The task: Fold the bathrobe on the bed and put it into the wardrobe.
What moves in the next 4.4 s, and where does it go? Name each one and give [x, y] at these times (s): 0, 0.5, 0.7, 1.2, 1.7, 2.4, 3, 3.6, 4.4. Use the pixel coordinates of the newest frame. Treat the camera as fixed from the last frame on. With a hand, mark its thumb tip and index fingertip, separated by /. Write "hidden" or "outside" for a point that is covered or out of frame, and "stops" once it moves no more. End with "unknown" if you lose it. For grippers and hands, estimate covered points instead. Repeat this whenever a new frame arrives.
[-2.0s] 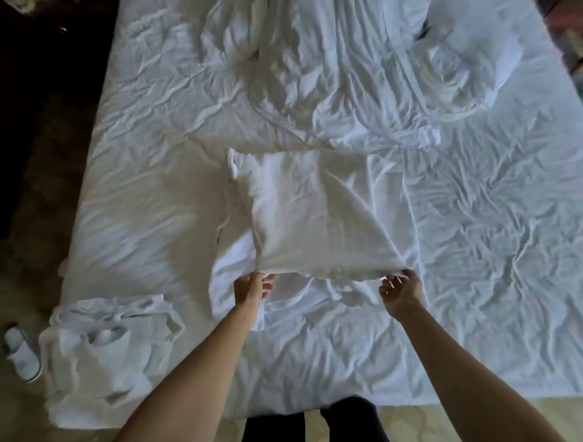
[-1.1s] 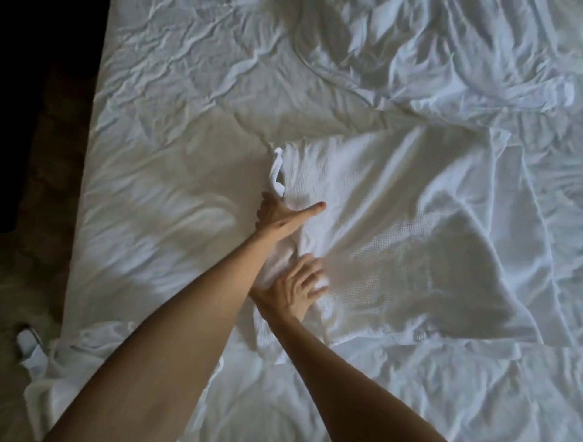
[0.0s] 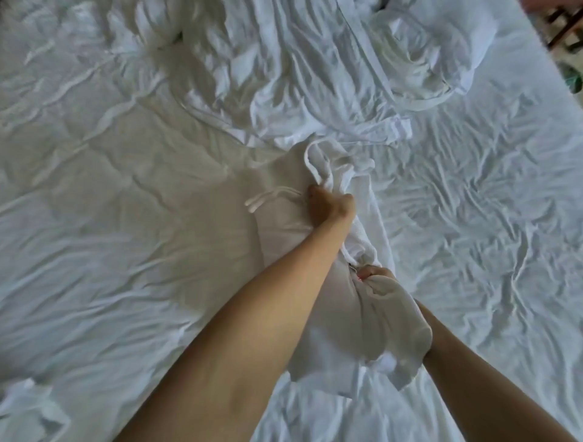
white waffle-weave bathrobe: [337, 269] [331, 255] [326, 255] [326, 255] [326, 255] [326, 255] [322, 266] [332, 329] [334, 325]
white mesh laundry bag with pink zipper: [326, 337] [323, 313] [323, 313] [323, 313] [282, 325] [231, 306] stops
left hand: [344, 199]/[324, 194] [341, 188]/[327, 181] [331, 223]/[320, 207] [339, 235]/[332, 218] [261, 286]/[262, 279] [251, 225]/[245, 220] [301, 244]/[293, 229] [292, 280]/[303, 276] [326, 316]/[264, 292]
right hand: [357, 279]/[357, 280] [382, 244]/[375, 239] [356, 215]/[372, 203] [348, 196]/[380, 179] [287, 292]/[307, 302] [317, 214]/[321, 210] [329, 234]/[325, 214] [363, 286]/[361, 285] [356, 313]/[395, 278]

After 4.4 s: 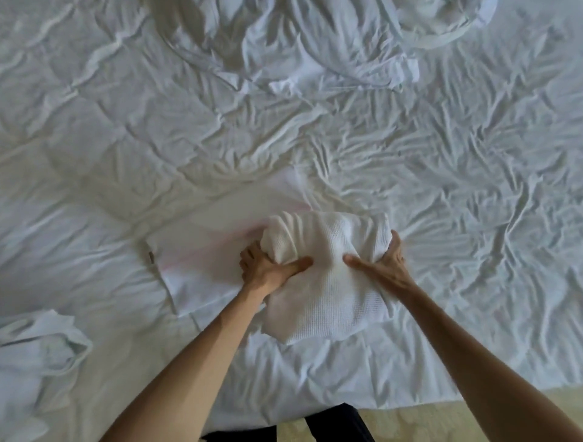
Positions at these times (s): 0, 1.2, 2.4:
white waffle-weave bathrobe: [328, 273] [53, 334] [80, 337]
second white bathrobe: [36, 369] [36, 369] [42, 385]
left hand: [315, 260]/[259, 240] outside outside
right hand: [344, 257]/[387, 228] outside outside

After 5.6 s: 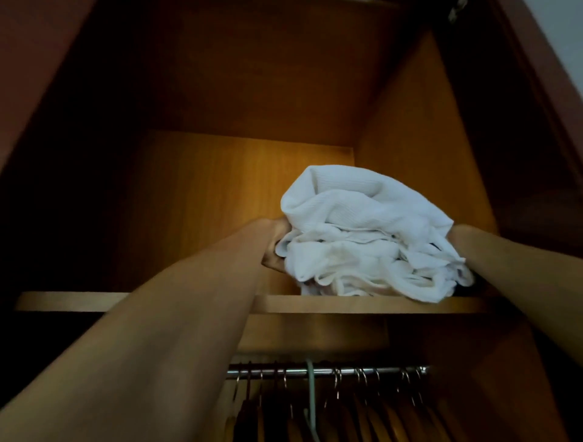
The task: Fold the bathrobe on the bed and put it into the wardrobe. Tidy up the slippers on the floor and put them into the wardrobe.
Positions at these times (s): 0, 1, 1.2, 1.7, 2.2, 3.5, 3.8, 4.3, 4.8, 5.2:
white waffle-weave bathrobe: hidden [353, 198] [367, 200] [463, 280] hidden hidden hidden hidden hidden hidden
second white bathrobe: hidden [356, 259] [366, 265] [445, 319] hidden hidden hidden hidden hidden hidden

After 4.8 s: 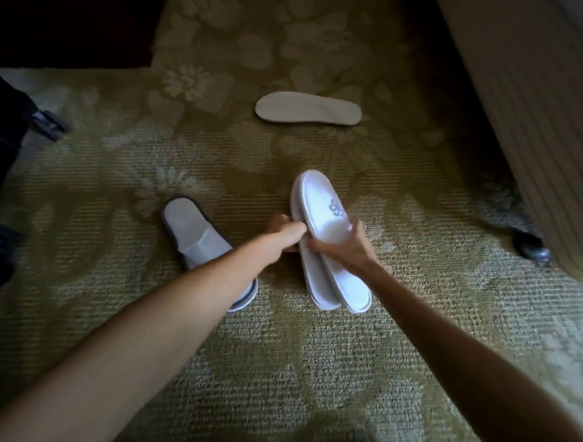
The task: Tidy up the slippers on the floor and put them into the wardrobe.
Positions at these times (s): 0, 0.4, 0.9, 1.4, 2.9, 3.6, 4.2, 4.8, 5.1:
all-white slipper with logo: [334, 239] [390, 268] [390, 274] [390, 274] [390, 274] [390, 274] [388, 349] hidden hidden
all-white slipper with logo: [310, 255] [331, 283] [331, 281] [331, 281] [331, 281] [331, 281] [342, 359] hidden hidden
white slipper with grey trim: [205, 248] [205, 248] [205, 248] [205, 248] [184, 273] [307, 275] [337, 277] hidden hidden
white slipper with grey trim: [308, 108] [308, 108] [308, 108] [305, 109] [228, 278] [382, 267] [389, 276] hidden hidden
left hand: [306, 230]/[305, 230] [324, 270]/[314, 278] [265, 227]/[261, 221] [201, 250]/[217, 236] [176, 255]/[174, 264] [306, 263]/[291, 269] [341, 264]/[315, 270] unknown
right hand: [304, 242]/[345, 218] [356, 268]/[415, 253] [314, 155]/[335, 135] [310, 134]/[321, 113] [231, 273]/[262, 265] [390, 257]/[402, 250] [378, 276]/[388, 286] unknown

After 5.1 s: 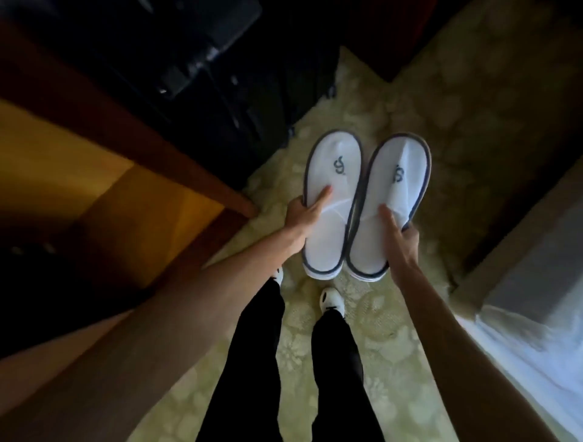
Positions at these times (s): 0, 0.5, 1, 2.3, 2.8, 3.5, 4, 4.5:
all-white slipper with logo: [366, 278] [259, 325] [157, 286] [187, 192] [168, 176] stops
all-white slipper with logo: [321, 276] [207, 374] [116, 326] [172, 207] [145, 192] stops
white slipper with grey trim: [330, 200] [178, 275] [101, 266] [158, 182] [139, 200] [126, 218] [131, 221] [131, 221]
white slipper with grey trim: [387, 205] [206, 259] [96, 247] [163, 174] [145, 191] [138, 205] [46, 243] [46, 243]
left hand: [333, 190]/[325, 196] [153, 269]/[165, 277] [77, 267]/[66, 275] [159, 182]/[149, 189] [137, 199]/[136, 204] [126, 216]/[109, 223] [71, 223]/[68, 224] outside
right hand: [381, 207]/[379, 219] [215, 263]/[231, 253] [115, 249]/[130, 239] [164, 170]/[174, 153] [145, 185]/[156, 178] [142, 203]/[145, 189] [75, 211]/[88, 211] outside

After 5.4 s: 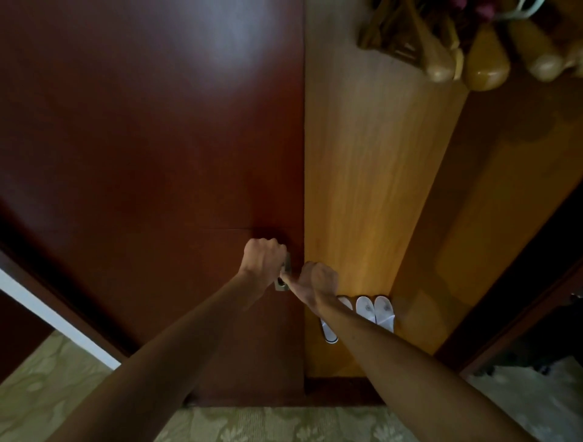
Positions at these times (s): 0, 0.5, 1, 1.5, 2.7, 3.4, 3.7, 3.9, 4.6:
dark red sliding wardrobe door: [164, 182] [177, 189] [265, 186] [295, 196] [13, 219] stops
dark red sliding wardrobe door: hidden hidden [114, 228] [114, 228] [29, 204] [63, 206] [106, 208] [136, 211] [239, 212]
left hand: [277, 256]/[273, 258] [289, 254]/[286, 255] [346, 253]/[344, 257] [361, 249]/[346, 262] [84, 250]/[70, 258] [121, 251]/[109, 257] [154, 251]/[141, 257] [175, 249]/[160, 255] [249, 248]/[232, 254]
right hand: [280, 263]/[303, 286] [290, 265]/[316, 280] [348, 267]/[372, 283] [361, 275]/[373, 283] [135, 253]/[145, 270] [171, 254]/[183, 280] [198, 254]/[212, 280] [219, 254]/[234, 280] [287, 253]/[303, 279]

